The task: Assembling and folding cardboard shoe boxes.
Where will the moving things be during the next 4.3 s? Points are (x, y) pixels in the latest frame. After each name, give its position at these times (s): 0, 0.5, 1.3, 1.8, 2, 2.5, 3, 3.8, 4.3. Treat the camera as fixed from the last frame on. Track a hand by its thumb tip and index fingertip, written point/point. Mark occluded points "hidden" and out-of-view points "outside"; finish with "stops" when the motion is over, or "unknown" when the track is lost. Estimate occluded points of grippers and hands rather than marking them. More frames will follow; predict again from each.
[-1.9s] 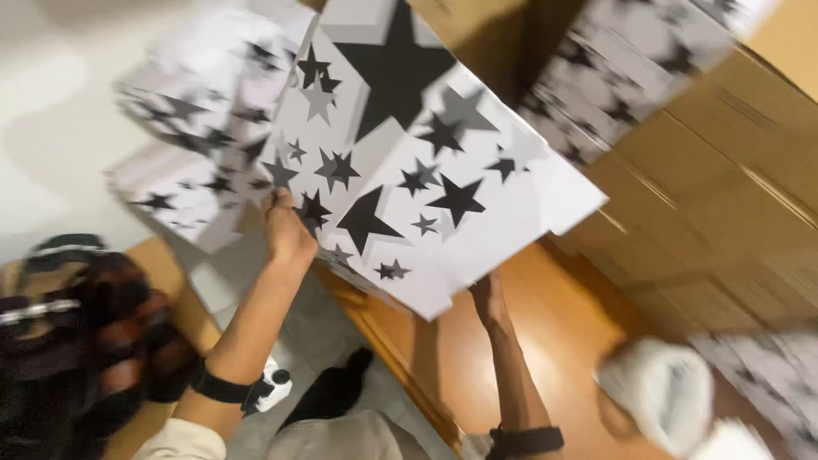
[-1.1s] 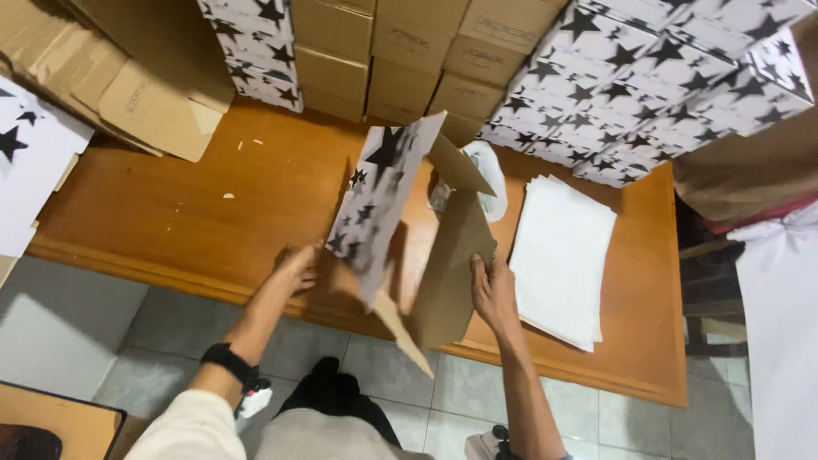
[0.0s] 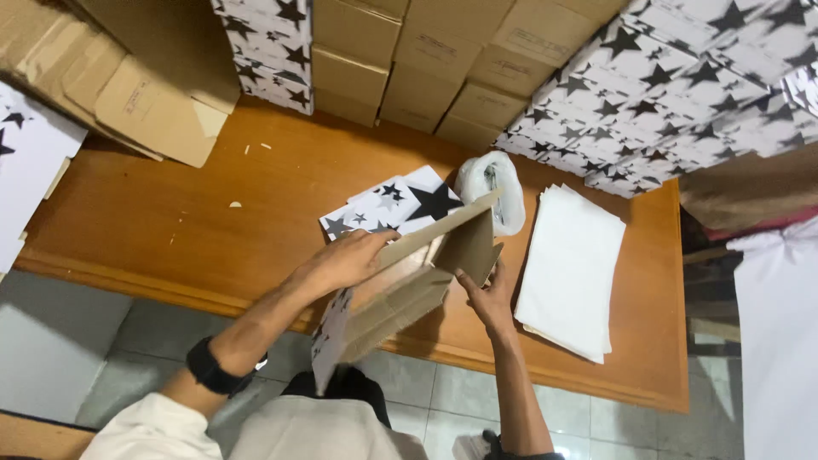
white star-patterned shoe box: (406, 262) (402, 242) (390, 256) (395, 256) (395, 257) (388, 247) (386, 244) (395, 241) (391, 222)
left hand: (375, 252)/(396, 230) (346, 251)/(371, 239) (311, 247)/(314, 237) (347, 286)/(306, 244) (349, 280)/(307, 247) (331, 295)/(309, 245) (346, 285)/(296, 249) (339, 269)/(331, 261) (359, 273)/(331, 241)
right hand: (461, 274)/(500, 257) (485, 292)/(474, 283) (462, 278)/(434, 279) (442, 279)/(438, 288) (444, 276)/(446, 275) (445, 307)/(457, 258) (418, 284)/(458, 243) (412, 287)/(434, 238) (448, 286)/(456, 273)

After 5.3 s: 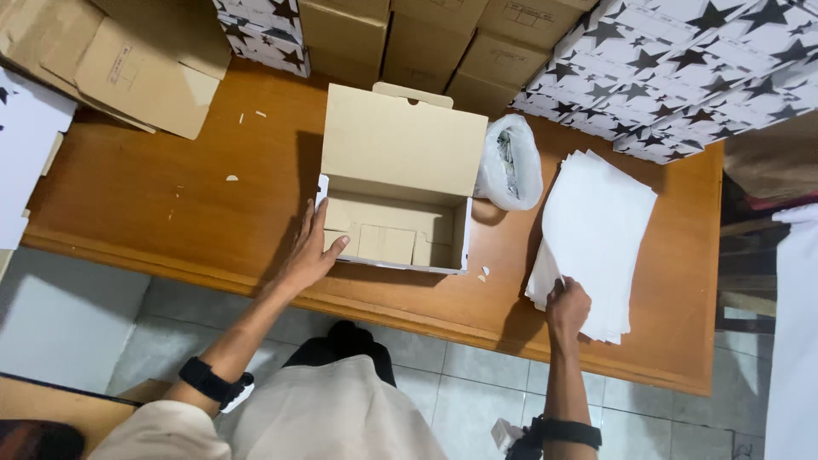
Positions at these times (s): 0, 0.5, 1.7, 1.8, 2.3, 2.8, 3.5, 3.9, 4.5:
white star-patterned shoe box: (396, 198) (397, 197) (397, 185) (397, 188) (401, 188) (410, 183) (411, 191) (421, 185) (421, 202)
white tissue paper sheet: (596, 243) (595, 242) (403, 217) (403, 220) (393, 222) (391, 217) (407, 218) (415, 214) (405, 230)
left hand: (345, 236)/(321, 198) (345, 239)/(322, 199) (352, 225)/(339, 216) (347, 225)/(338, 220) (335, 214)/(329, 216) (374, 230)/(366, 228) (373, 228)/(373, 214) (378, 235)/(376, 218) (383, 263)/(347, 191)
right hand: (557, 280)/(561, 279) (540, 274)/(552, 290) (347, 269)/(346, 253) (339, 283)/(342, 259) (443, 215)/(478, 182) (405, 249)/(401, 226) (522, 183)/(517, 166) (524, 178)/(523, 180) (493, 185)/(508, 162)

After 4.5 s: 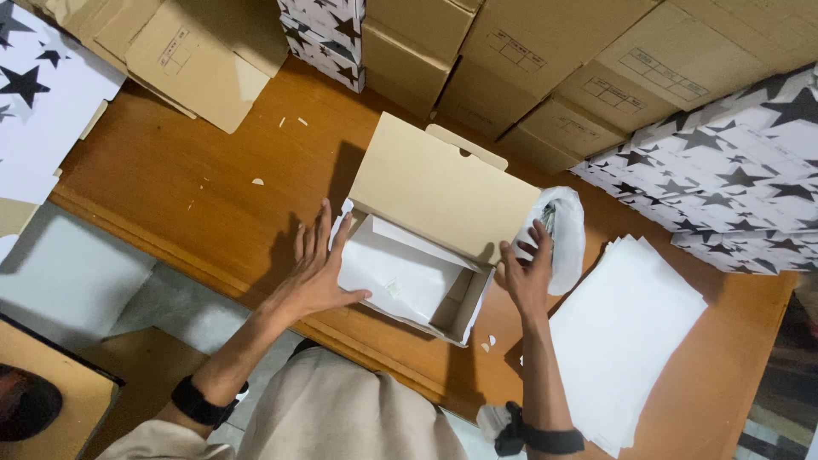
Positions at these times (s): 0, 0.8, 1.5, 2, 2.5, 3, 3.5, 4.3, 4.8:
white star-patterned shoe box: (424, 243) (388, 253) (379, 242) (388, 230) (391, 229) (389, 223) (384, 218) (380, 216) (391, 219)
left hand: (368, 296)/(349, 214) (271, 226)/(286, 214) (305, 244)/(306, 215) (338, 265)/(305, 189) (342, 247)/(319, 190) (345, 244)/(322, 195) (343, 244)/(315, 195) (337, 237)/(317, 192) (348, 242)/(327, 197)
right hand: (508, 243)/(531, 223) (440, 315)/(463, 286) (409, 308)/(437, 284) (397, 290)/(434, 282) (399, 282)/(433, 282) (404, 282)/(440, 281) (396, 279)/(420, 272) (405, 292)/(432, 268) (412, 281)/(444, 279)

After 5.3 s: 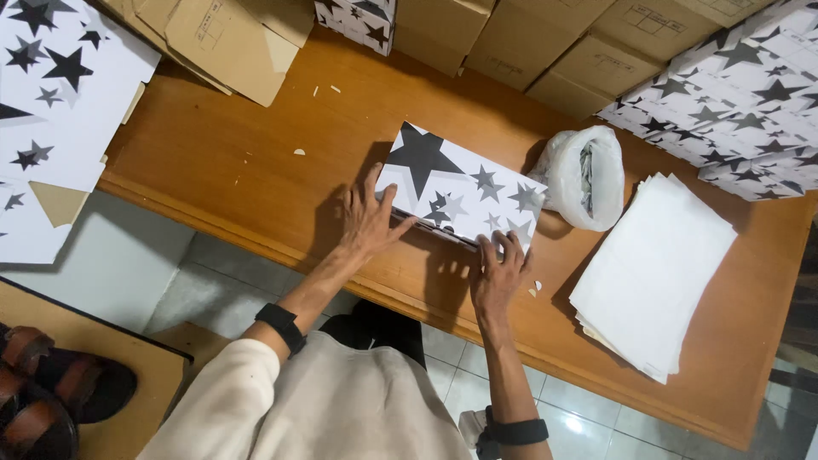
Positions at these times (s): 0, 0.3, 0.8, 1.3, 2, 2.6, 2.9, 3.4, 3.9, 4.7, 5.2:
white star-patterned shoe box: (460, 192) (460, 187) (458, 194) (441, 180) (352, 183) (311, 71) (337, 49) (351, 45) (344, 40) stops
plain brown shoe box: hidden hidden hidden hidden hidden hidden hidden outside outside outside (184, 62)
left hand: (413, 220)/(392, 187) (412, 229)/(393, 187) (410, 227)/(391, 191) (391, 222)/(363, 188) (328, 242)/(311, 226) (282, 143)/(238, 117) (289, 123)/(291, 72) (314, 101)/(313, 55) (229, 115)/(203, 77) (172, 39)/(154, 40) outside
right hand: (479, 258)/(480, 238) (460, 248)/(474, 236) (453, 244)/(449, 225) (483, 216)/(507, 192) (392, 248)/(404, 211) (360, 171)/(383, 118) (393, 128)/(399, 88) (394, 134)/(411, 89) (314, 135)/(309, 92) (226, 116)/(226, 94) (304, 63)/(302, 64)

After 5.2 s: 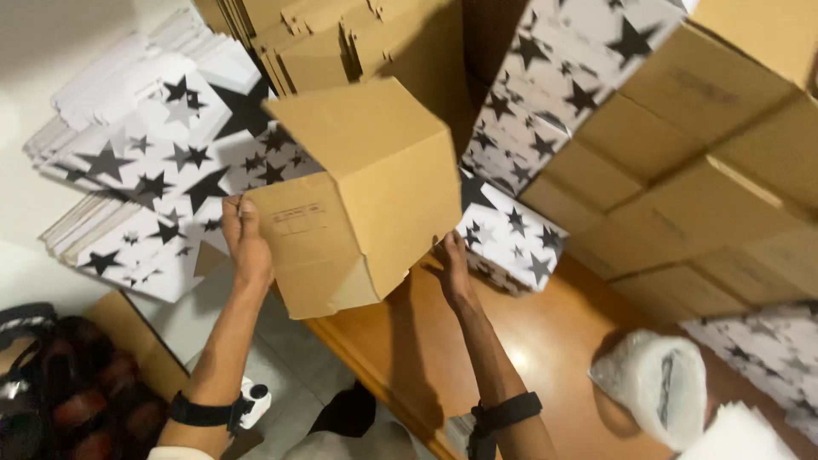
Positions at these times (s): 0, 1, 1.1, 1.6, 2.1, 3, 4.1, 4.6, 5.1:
plain brown shoe box: (355, 198) (498, 382) (510, 385) (498, 377) (484, 364) (508, 373) (520, 378) (504, 383) (505, 379)
left hand: (246, 203)/(255, 207) (457, 397)/(454, 330) (440, 392)/(456, 336) (450, 371)/(462, 330) (483, 418)/(498, 375) (486, 443)/(499, 402) (476, 392)/(484, 341) (466, 397)/(447, 351) (469, 393)/(452, 342)
right hand: (458, 240)/(448, 230) outside outside/(617, 455) outside/(551, 444) outside/(588, 457) outside/(538, 436) (536, 455)/(556, 454) outside/(597, 452) outside/(603, 457)

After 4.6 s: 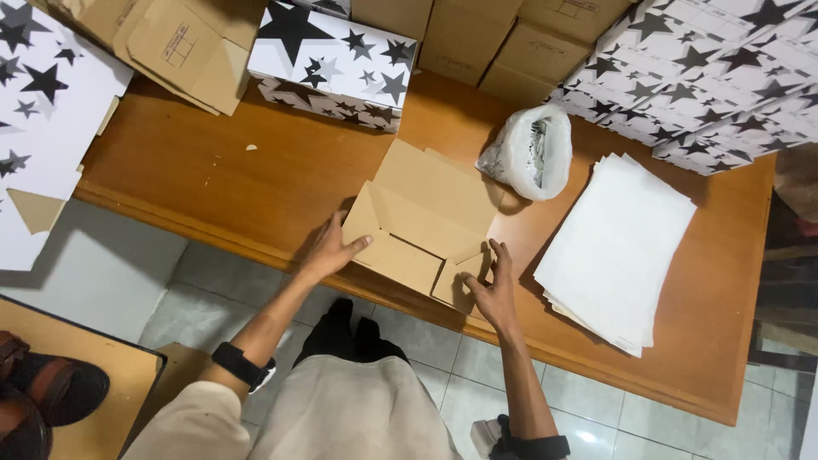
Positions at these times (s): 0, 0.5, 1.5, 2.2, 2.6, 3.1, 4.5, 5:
plain brown shoe box: (422, 227) (422, 224) (423, 223) (460, 222) (444, 221) (446, 227) (450, 212) (434, 205)
white tissue paper sheet: (616, 252) (616, 252) (616, 252) (616, 252) (616, 252) (616, 252) (445, 235) (426, 222)
left hand: (369, 240)/(343, 210) (373, 237)/(345, 200) (361, 227)/(346, 196) (320, 208)/(342, 204) (366, 220)/(354, 207) (378, 233)/(368, 220) (371, 235)/(365, 224) (358, 220)/(348, 213)
right hand: (465, 276)/(494, 239) (446, 281)/(495, 238) (483, 268)/(489, 260) (393, 274)/(391, 228) (371, 302)/(351, 253) (505, 281)/(515, 267) (381, 299)/(385, 288) (433, 267)/(429, 251)

